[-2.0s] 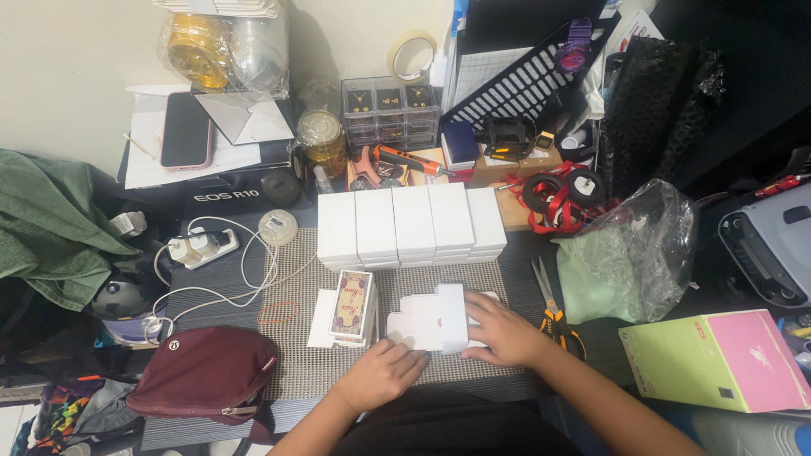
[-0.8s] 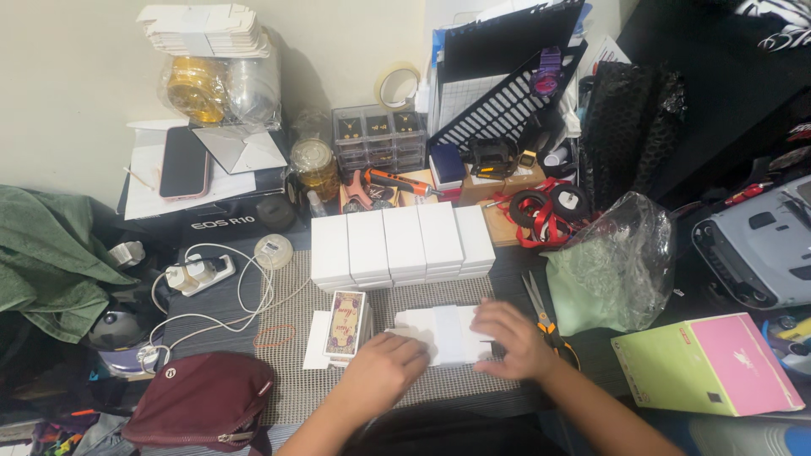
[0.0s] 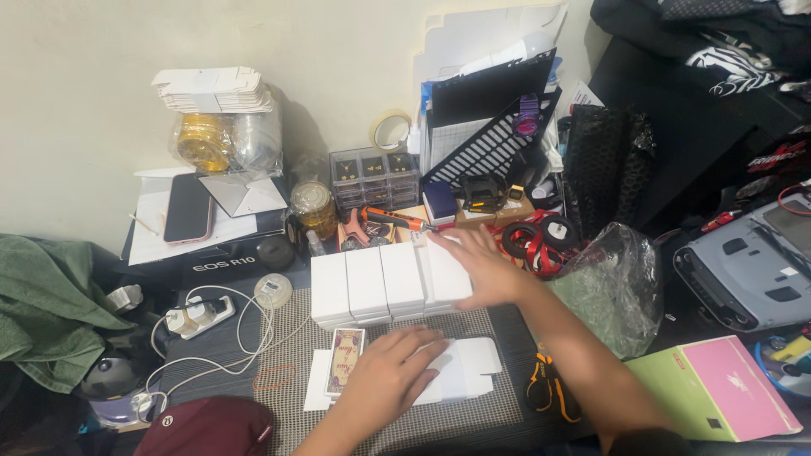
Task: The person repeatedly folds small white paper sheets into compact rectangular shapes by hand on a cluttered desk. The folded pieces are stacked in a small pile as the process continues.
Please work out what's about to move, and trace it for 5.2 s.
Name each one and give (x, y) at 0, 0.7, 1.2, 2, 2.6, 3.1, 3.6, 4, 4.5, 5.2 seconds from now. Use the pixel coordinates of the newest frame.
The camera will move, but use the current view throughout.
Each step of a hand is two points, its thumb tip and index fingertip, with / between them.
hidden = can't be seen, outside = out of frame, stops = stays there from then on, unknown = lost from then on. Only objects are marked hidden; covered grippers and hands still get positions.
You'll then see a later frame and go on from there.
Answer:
small white cardboard box: (445, 269) (449, 365) (445, 343) (445, 347) (444, 350) (452, 352) (435, 337) (441, 351) (450, 356) (451, 351)
left hand: (434, 378)/(444, 343) (463, 395)/(456, 332) (452, 360)/(449, 311) (443, 372)/(448, 323) (426, 370)/(428, 320) (445, 381)/(434, 324) (442, 376)/(412, 306) (454, 370)/(438, 313) (445, 370)/(454, 321) (444, 380)/(455, 319)
right hand: (456, 311)/(432, 235) (461, 368)/(445, 312) (463, 351)/(458, 312) (477, 352)/(470, 304) (494, 341)/(494, 304) (508, 326)/(510, 317) (476, 356)/(487, 355) (479, 351)/(468, 325) (470, 368)/(468, 318) (487, 351)/(485, 315)

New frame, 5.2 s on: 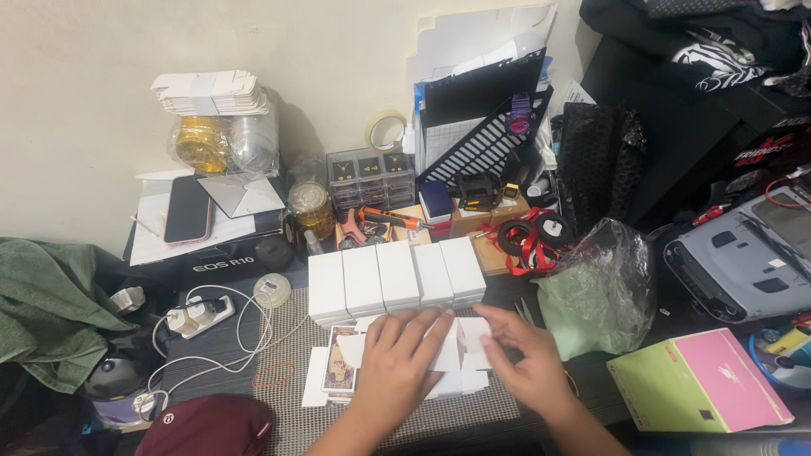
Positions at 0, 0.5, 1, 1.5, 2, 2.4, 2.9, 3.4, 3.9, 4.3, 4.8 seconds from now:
small white cardboard box: (445, 346) (447, 351) (452, 363) (445, 350) (453, 331) (459, 352) (456, 369) (470, 376) (463, 361) (487, 349) (496, 354)
left hand: (438, 374)/(447, 313) (430, 373)/(436, 314) (434, 383)/(449, 326) (433, 371)/(429, 312) (458, 365)/(425, 300) (448, 359)/(420, 368) (433, 381)/(451, 339) (438, 395)/(465, 360) (440, 386)/(457, 347) (426, 392)/(429, 352) (409, 402)/(421, 381)
right hand: (481, 345)/(478, 310) (484, 343)/(490, 312) (493, 339)/(493, 324) (481, 369)/(492, 350) (462, 357)/(458, 341) (473, 346)/(469, 328) (473, 376)/(473, 363) (483, 379)/(484, 366) (475, 367)/(470, 337) (503, 347)/(502, 314) (508, 354)/(514, 325)

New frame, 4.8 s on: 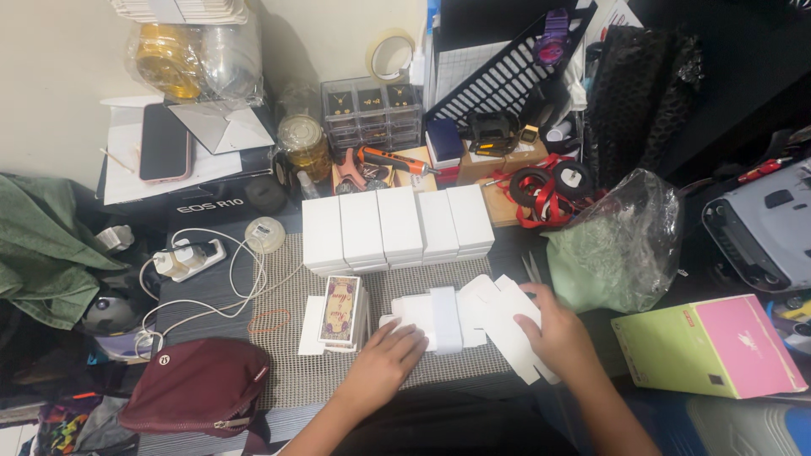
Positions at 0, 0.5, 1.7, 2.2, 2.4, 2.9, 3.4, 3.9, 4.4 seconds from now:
small white cardboard box: (507, 326) (464, 327) (427, 322) (424, 322) (423, 323) (436, 328) (436, 328) (436, 328) hidden
small white cardboard box: (400, 220) (400, 220) (400, 220) (400, 220) (400, 220) (400, 220) (400, 220) (407, 230) (450, 353)
banded bundle of flat white boxes: (437, 320) (423, 325) (428, 326) (428, 325) (428, 325) (429, 324) (445, 349) stops
left hand: (409, 359)/(423, 339) (408, 368)/(419, 348) (405, 375)/(415, 362) (408, 374)/(413, 365) (407, 378)/(410, 370) (406, 380)/(413, 370) (412, 331)/(413, 313) (407, 317)/(422, 286) (442, 410)/(480, 341)
right hand: (517, 317)/(527, 288) (470, 321)/(480, 304) (461, 359)/(452, 311) (458, 361)/(462, 304) (457, 359)/(465, 301) (466, 363)/(468, 287) (427, 284)/(430, 205) (417, 274)/(407, 184) (479, 376)/(420, 280)

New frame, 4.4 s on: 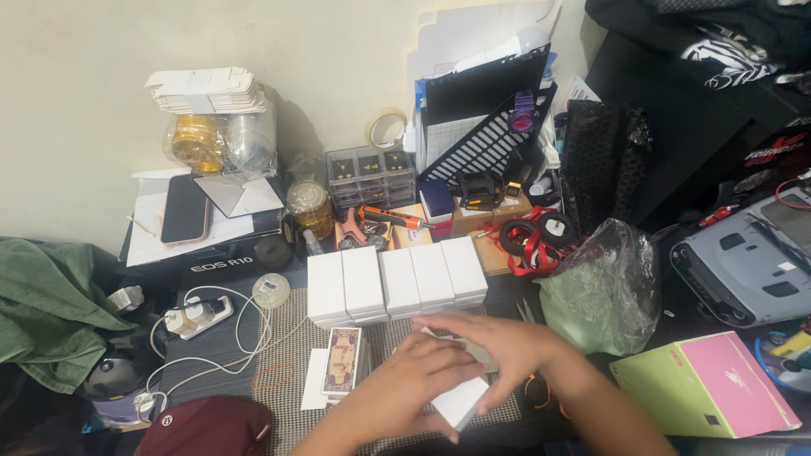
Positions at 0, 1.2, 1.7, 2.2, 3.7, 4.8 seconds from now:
small white cardboard box: (454, 390) (440, 345) (438, 345) (436, 344) (423, 343) (440, 341)
left hand: (450, 445)/(481, 372) (443, 369)/(442, 314) (437, 364)/(440, 316) (426, 363)/(431, 315) (442, 376)/(405, 312) (445, 359)/(453, 313)
right hand: (483, 410)/(422, 319) (457, 349)/(450, 306) (471, 347)/(451, 301) (479, 327)/(471, 303) (459, 363)/(453, 348) (460, 350)/(461, 302)

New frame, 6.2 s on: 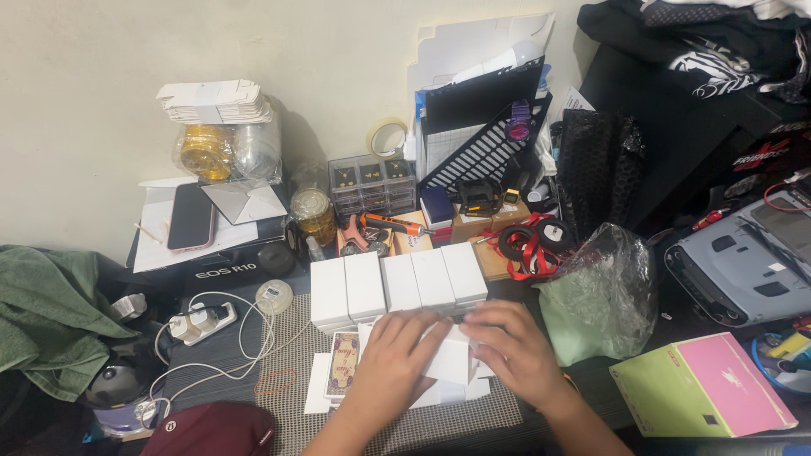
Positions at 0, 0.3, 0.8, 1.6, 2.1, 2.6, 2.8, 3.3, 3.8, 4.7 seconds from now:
small white cardboard box: (445, 357) (450, 359) (455, 344) (435, 355) (450, 361) (461, 346) (461, 343) (466, 343) (462, 359) (506, 363)
left hand: (433, 373)/(445, 320) (435, 381)/(450, 326) (453, 387)/(436, 309) (442, 355)/(435, 327) (425, 377)/(432, 322) (425, 376)/(430, 324) (426, 370)/(430, 325) (427, 369)/(433, 328) (437, 378)/(455, 348) (424, 406)/(425, 391)
right hand: (477, 351)/(470, 327) (487, 337)/(486, 328) (494, 355)/(484, 351) (450, 376)/(442, 342) (479, 359)/(471, 341) (494, 348)/(490, 311) (496, 338)/(500, 317) (511, 321)/(501, 319) (479, 349)/(476, 324) (522, 355)/(524, 330)

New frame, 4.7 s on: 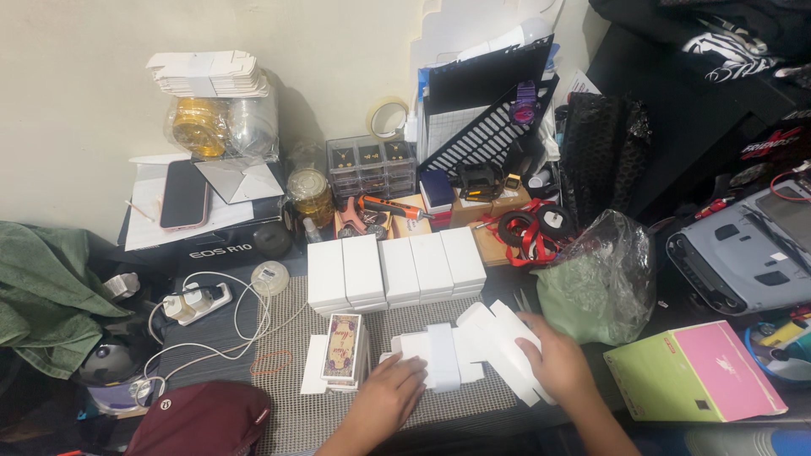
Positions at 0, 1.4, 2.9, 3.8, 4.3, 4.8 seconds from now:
small white cardboard box: (504, 348) (488, 358) (428, 354) (432, 351) (435, 357) (435, 357)
banded bundle of flat white boxes: (436, 358) (424, 347) (425, 355) (432, 354) (435, 360) (435, 360)
left hand: (422, 390)/(423, 375) (409, 399)/(417, 378) (403, 414)/(409, 404) (415, 412)/(423, 402) (396, 362)/(398, 347) (391, 336)/(391, 315)
right hand: (520, 340)/(523, 316) (493, 346)/(488, 328) (462, 394)/(453, 347) (464, 392)/(461, 331) (434, 331)/(431, 266) (382, 314)/(360, 235)

